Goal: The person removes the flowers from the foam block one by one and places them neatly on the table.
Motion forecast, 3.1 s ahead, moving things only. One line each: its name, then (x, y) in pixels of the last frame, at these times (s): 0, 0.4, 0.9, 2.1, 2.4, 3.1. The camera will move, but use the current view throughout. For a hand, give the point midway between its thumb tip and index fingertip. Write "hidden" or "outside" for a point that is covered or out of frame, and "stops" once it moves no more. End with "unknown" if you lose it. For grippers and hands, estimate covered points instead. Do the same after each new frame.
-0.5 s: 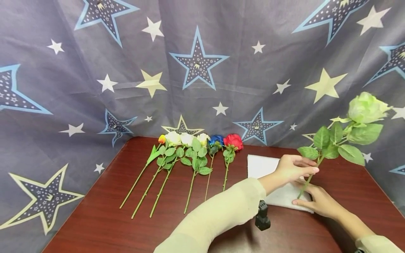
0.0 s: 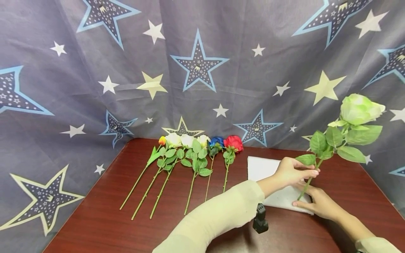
pale green-white rose with leafy stem: (331, 145) (318, 138) (291, 133) (247, 148) (245, 160) (241, 172)
white foam block: (278, 184) (278, 184) (278, 184) (282, 184) (285, 185) (287, 185)
left hand: (311, 171) (306, 165) (288, 155) (243, 164) (242, 173) (237, 183)

